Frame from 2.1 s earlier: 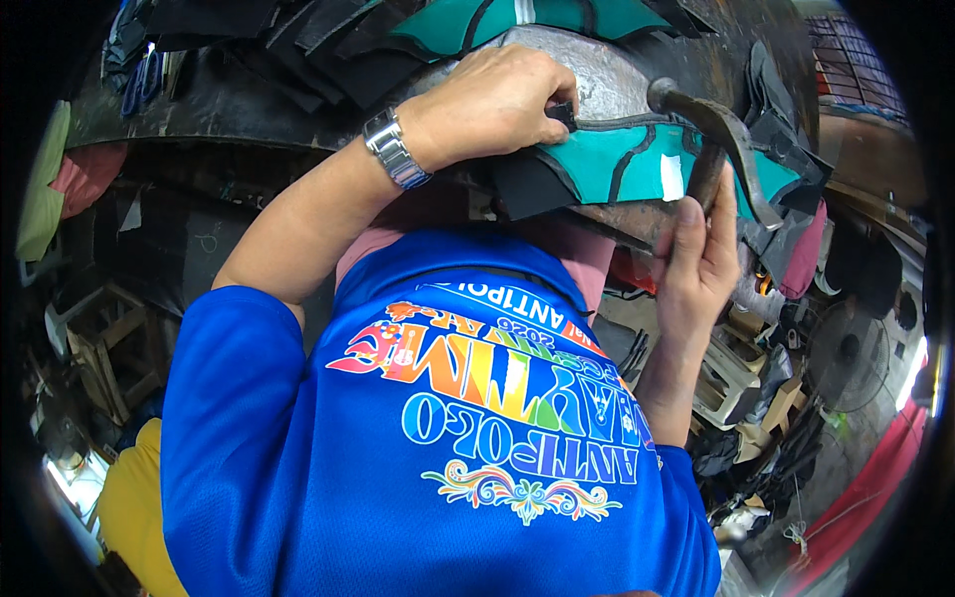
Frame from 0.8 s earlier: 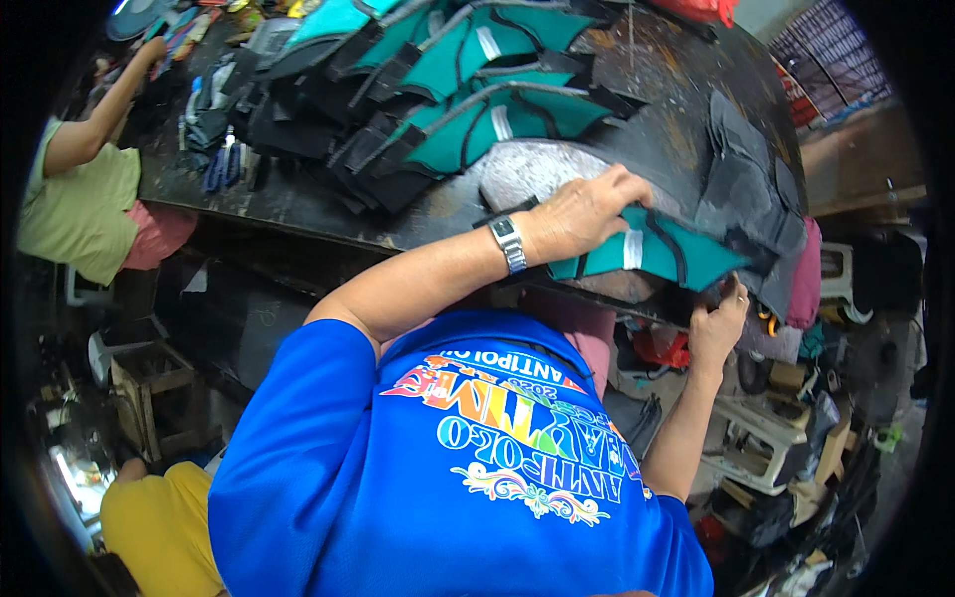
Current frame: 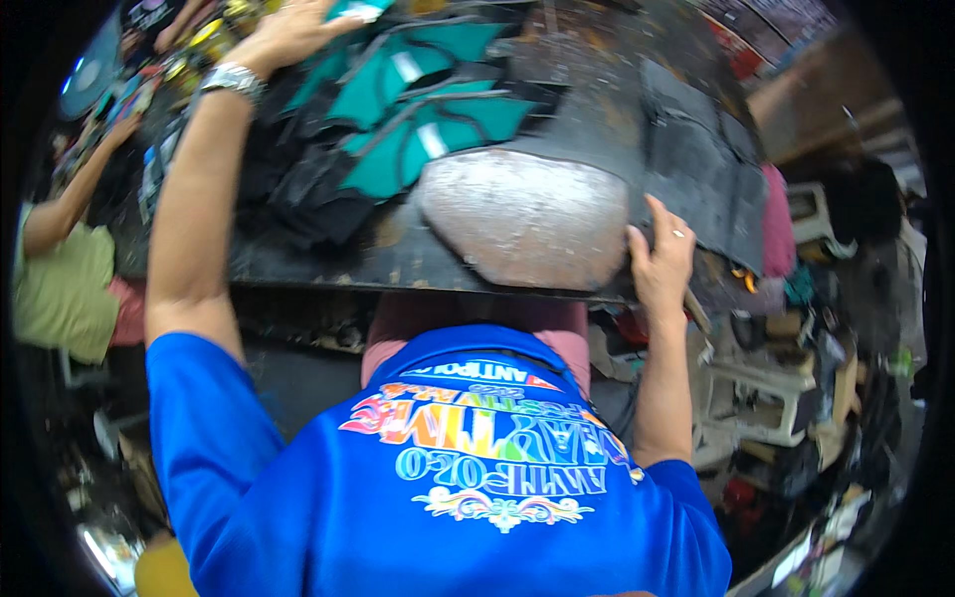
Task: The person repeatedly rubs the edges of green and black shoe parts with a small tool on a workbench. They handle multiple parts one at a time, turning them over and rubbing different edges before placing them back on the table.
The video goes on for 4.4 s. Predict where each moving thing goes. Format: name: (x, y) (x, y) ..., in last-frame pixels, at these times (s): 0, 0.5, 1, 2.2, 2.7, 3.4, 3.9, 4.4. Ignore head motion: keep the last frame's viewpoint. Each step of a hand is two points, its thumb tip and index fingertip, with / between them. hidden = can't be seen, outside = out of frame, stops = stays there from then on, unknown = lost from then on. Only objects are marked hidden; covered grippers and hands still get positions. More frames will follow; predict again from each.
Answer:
green and black shoe part: (346, 18) (299, 33) (299, 33) (299, 33) hidden hidden hidden hidden
green and black shoe part: hidden (742, 180) (743, 178) (626, 215) (483, 271) (488, 273) stops
left hand: (349, 26)/outside (558, 175)/(587, 136) (682, 239)/(689, 210) (629, 199)/(625, 146) (492, 248)/(516, 209) (530, 222)/(537, 199) (531, 224)/(541, 209) (532, 223)/(540, 209)
right hand: (637, 231)/(652, 200) (718, 149)/(731, 141) (741, 178)/(775, 167) (623, 218)/(620, 193) (594, 235)/(636, 193) (575, 226)/(573, 165) (571, 224)/(557, 199) (586, 231)/(572, 202)

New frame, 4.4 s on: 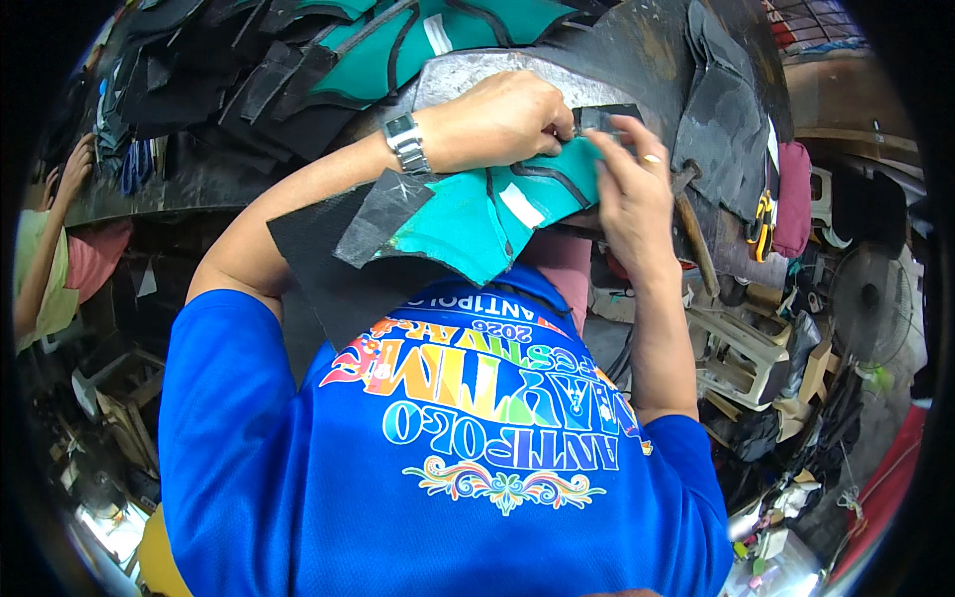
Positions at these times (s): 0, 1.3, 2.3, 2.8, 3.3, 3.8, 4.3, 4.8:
wooden-handled hammer: (692, 227) (621, 163) (610, 167) (595, 174) (592, 174) (632, 169) (579, 177) (689, 162)
left hand: (553, 146)/(563, 132) (538, 141)/(549, 126) (522, 141)/(530, 126) (508, 146)/(521, 138) (501, 147)/(511, 130) (497, 146)/(509, 139) (502, 152)/(509, 139) (494, 148)/(500, 141)
right hand: (614, 167)/(604, 132) (609, 190)/(626, 147) (602, 193)/(613, 156) (596, 195)/(609, 155) (579, 205)/(591, 181) (596, 202)/(613, 161) (568, 210)/(585, 182) (622, 191)/(629, 154)

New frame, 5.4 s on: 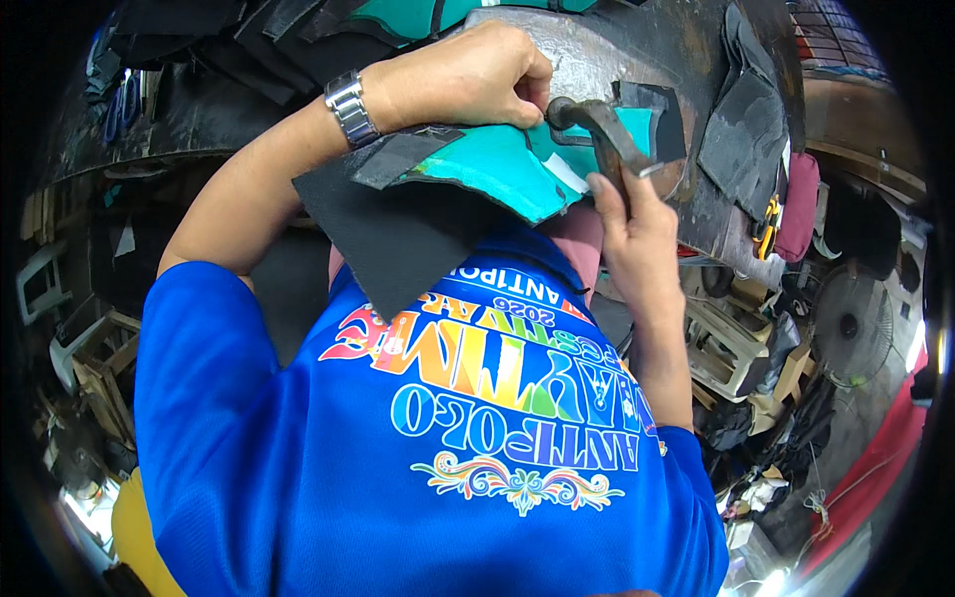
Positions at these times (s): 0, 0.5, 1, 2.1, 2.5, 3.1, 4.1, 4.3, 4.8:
wooden-handled hammer: (609, 155) (810, 259) (683, 161) (670, 155) (708, 166) (664, 161) (716, 182) (645, 164) (679, 174)
green and black shoe part: (533, 167) (614, 196) (632, 156) (620, 161) (621, 166) (620, 165) (628, 166) stops
left hand: (530, 111)/(527, 99) (631, 117)/(617, 101) (622, 122)/(611, 106) (605, 127)/(600, 113) (596, 128)/(604, 119) (601, 126)/(605, 115) (586, 139)/(591, 129) (587, 136)/(592, 122) (572, 143)/(571, 131)
right hand: (596, 181)/(608, 150) (779, 273)/(830, 239) (675, 184)/(685, 153) (662, 181)/(674, 152) (698, 195)/(716, 159) (668, 184)/(686, 143) (692, 198)/(705, 158) (635, 200)/(647, 166) (650, 199)/(667, 157)

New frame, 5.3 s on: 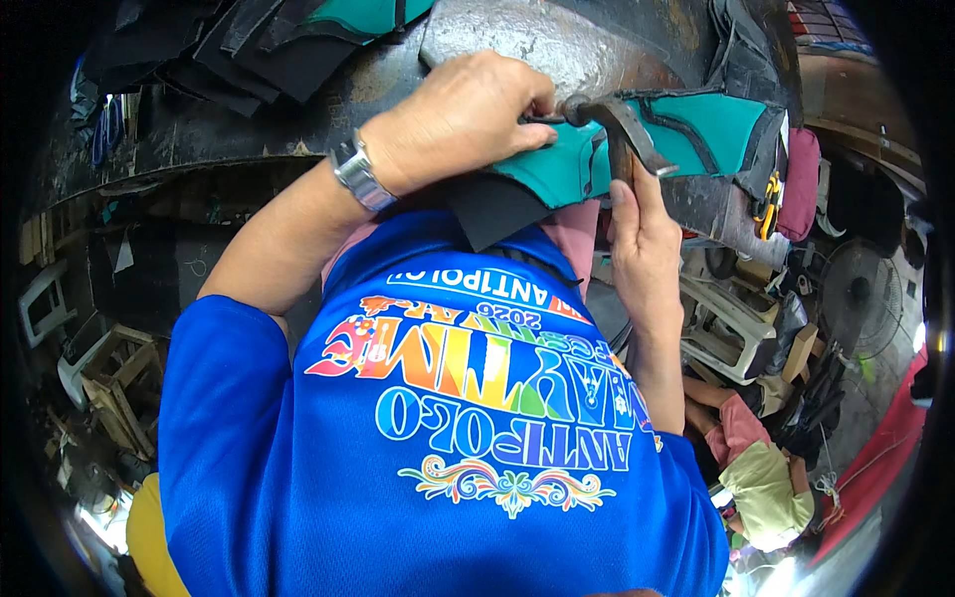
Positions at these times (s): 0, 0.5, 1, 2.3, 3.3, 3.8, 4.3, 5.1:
wooden-handled hammer: (621, 152) (596, 148) (601, 160) (665, 155) (732, 251) (756, 182) stops
green and black shoe part: (604, 152) (605, 153) (606, 153) (616, 154) (631, 170) hidden hidden hidden
left hand: (541, 128)/(543, 110) (536, 135)/(536, 118) (525, 134)/(521, 111) (516, 138)/(544, 58) (617, 141)/(631, 110) unknown
right hand: (609, 189)/(619, 154) (625, 185)/(649, 133) (602, 192)/(610, 157) (692, 175)/(684, 126) (701, 214)/(713, 195) (685, 157)/(699, 128) (695, 151)/(711, 127) (782, 105)/(787, 86)

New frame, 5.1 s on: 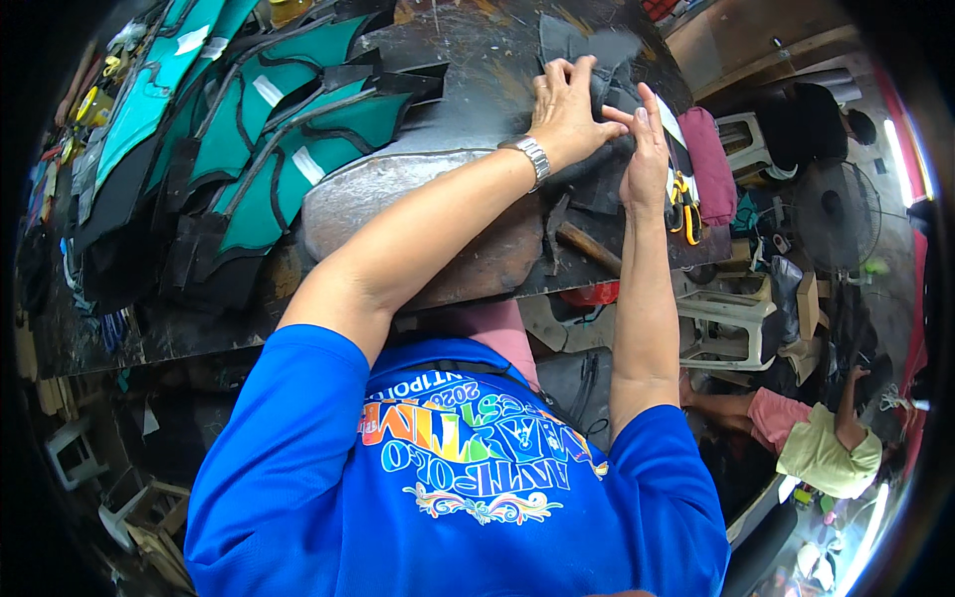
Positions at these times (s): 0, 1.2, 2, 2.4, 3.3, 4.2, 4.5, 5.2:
wooden-handled hammer: (586, 245) (586, 245) (586, 245) (586, 245) (585, 233) (488, 250) (489, 247) (470, 256)
green and black shoe part: (597, 119) (396, 296) (408, 298) (414, 299) (420, 295) (418, 298) (411, 302) (410, 304)
left hand: (620, 134)/(588, 61) (379, 286)/(384, 239) (459, 234)/(457, 213) (447, 241)/(464, 219) (438, 232)/(438, 221) (443, 230)/(450, 220) (423, 244)/(430, 230) (414, 244)/(423, 230)
right hand: (638, 109)/(639, 84) (509, 232)/(524, 160) (493, 237)/(480, 208) (498, 241)/(486, 199) (604, 252)/(610, 227) (524, 263)/(529, 226) (535, 260)/(540, 215) (509, 277)/(511, 239)

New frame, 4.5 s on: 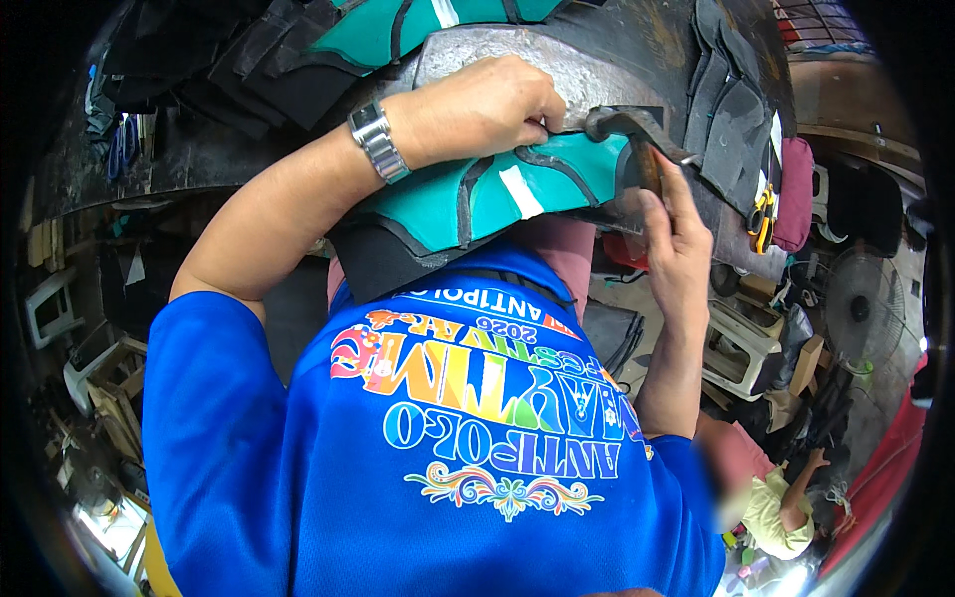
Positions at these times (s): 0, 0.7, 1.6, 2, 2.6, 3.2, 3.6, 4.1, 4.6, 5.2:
wooden-handled hammer: (645, 161) (613, 160) (588, 158) (592, 161) (630, 158) (746, 189) (655, 164) (738, 174) (636, 159) (661, 163)
green and black shoe part: (504, 188) (503, 191) (499, 190) (500, 187) (504, 187) (589, 188) (584, 177) (579, 176) stops
left hand: (539, 134)/(551, 122) (530, 129)/(543, 119) (520, 131)/(527, 121) (503, 136)/(508, 126) (505, 134)/(511, 126) (573, 115)/(595, 83) (574, 129)/(572, 111) (568, 126)/(577, 115) (573, 127)/(575, 111) (548, 140)/(547, 128)
right hand: (647, 198)/(664, 158) (610, 204)/(621, 168) (610, 203)/(636, 155) (601, 201)/(617, 165) (633, 204)/(662, 149) (719, 226)/(762, 179) (642, 195)/(665, 157) (702, 191)/(753, 150) (625, 193)/(638, 159) (652, 205)/(671, 162)

